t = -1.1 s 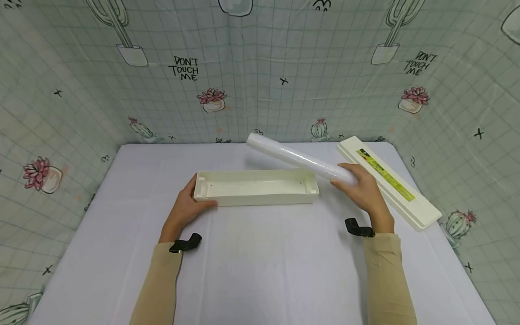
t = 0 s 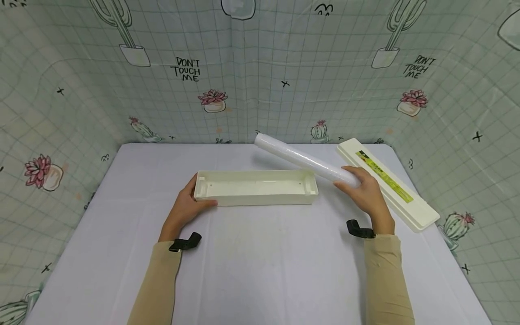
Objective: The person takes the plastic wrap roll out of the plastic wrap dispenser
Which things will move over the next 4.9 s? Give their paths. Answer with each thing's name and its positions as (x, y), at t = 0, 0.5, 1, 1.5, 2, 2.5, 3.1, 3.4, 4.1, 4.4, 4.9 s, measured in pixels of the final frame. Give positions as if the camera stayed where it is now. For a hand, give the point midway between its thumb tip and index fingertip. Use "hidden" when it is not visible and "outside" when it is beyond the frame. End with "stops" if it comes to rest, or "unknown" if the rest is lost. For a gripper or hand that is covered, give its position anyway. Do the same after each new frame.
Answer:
white plastic wrap roll: (307, 160) (314, 158) (317, 157) (321, 158) (323, 159) (324, 159) (325, 161) stops
right hand: (339, 175) (345, 174) (347, 175) (350, 176) (351, 178) (352, 177) stops

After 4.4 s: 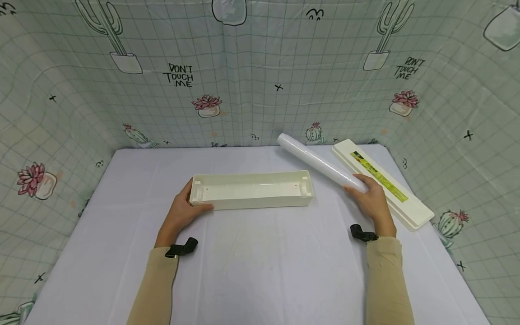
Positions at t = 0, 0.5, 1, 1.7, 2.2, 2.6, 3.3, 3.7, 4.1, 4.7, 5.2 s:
white plastic wrap roll: (323, 163) (323, 165) (326, 164) (327, 164) (328, 165) (329, 165) (331, 169) stops
right hand: (350, 180) (350, 181) (352, 181) (354, 182) (353, 182) (355, 183) (358, 187) (360, 188) (362, 189) (360, 191) (358, 191)

